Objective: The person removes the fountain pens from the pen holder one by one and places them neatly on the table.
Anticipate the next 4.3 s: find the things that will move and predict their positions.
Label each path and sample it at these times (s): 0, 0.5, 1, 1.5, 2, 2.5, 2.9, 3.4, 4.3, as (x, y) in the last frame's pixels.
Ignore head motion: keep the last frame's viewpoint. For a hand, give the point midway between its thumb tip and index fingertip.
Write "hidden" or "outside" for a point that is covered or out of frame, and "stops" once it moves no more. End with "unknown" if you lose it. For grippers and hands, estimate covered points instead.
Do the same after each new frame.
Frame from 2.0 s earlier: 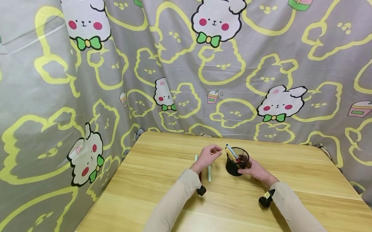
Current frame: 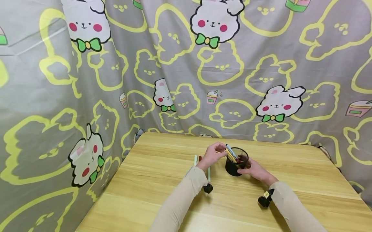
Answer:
yellow fountain pen: (232, 157) (232, 157) (231, 156) (231, 156) (231, 156) (229, 154) (226, 151) (223, 147) (209, 141)
left hand: (229, 151) (228, 151) (229, 149) (228, 148) (228, 147) (226, 145) (224, 142) (220, 137) (202, 129)

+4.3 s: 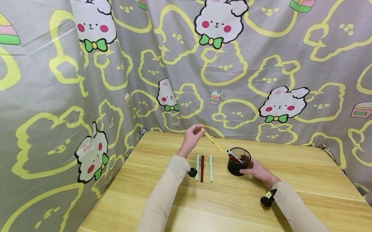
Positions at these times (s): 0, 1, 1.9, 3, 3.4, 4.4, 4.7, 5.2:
yellow fountain pen: (212, 140) (187, 147) (188, 158) (191, 164) (190, 164) (193, 161) stops
left hand: (205, 129) (185, 134) (189, 144) (194, 155) (194, 156) (194, 155) (201, 150) (226, 151)

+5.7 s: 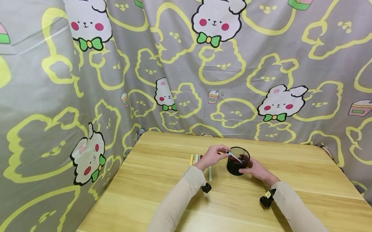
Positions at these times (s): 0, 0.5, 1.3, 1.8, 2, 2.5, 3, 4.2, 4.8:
light blue fountain pen: (235, 157) (235, 156) (230, 153) (227, 149) (226, 148) (225, 147) (221, 145) (196, 144) (179, 161)
left hand: (231, 154) (232, 154) (231, 147) (224, 141) (222, 139) (219, 137) (212, 135) (187, 132) (180, 144)

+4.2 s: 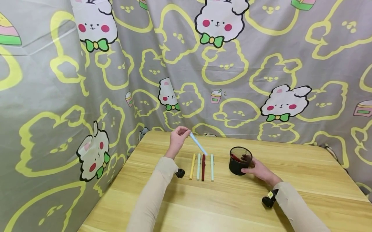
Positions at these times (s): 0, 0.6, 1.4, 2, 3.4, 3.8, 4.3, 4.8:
light blue fountain pen: (198, 144) (182, 160) (185, 165) (185, 165) (185, 165) (186, 164) stops
left hand: (189, 131) (183, 143) (187, 153) (188, 155) (190, 156) (190, 154) (204, 145) (226, 151)

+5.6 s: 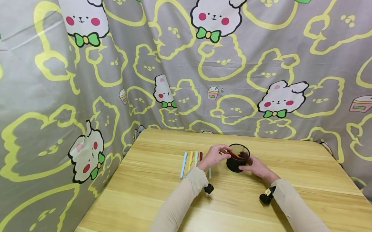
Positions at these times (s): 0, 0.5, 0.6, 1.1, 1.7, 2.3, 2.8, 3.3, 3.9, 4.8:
dark red fountain pen: (235, 156) (234, 154) (233, 153) (230, 149) (225, 142) (209, 139) (188, 144) (178, 152) (175, 161) (176, 164)
left hand: (234, 154) (233, 151) (233, 150) (230, 141) (221, 130) (205, 125) (187, 128) (181, 138) (177, 147) (180, 152)

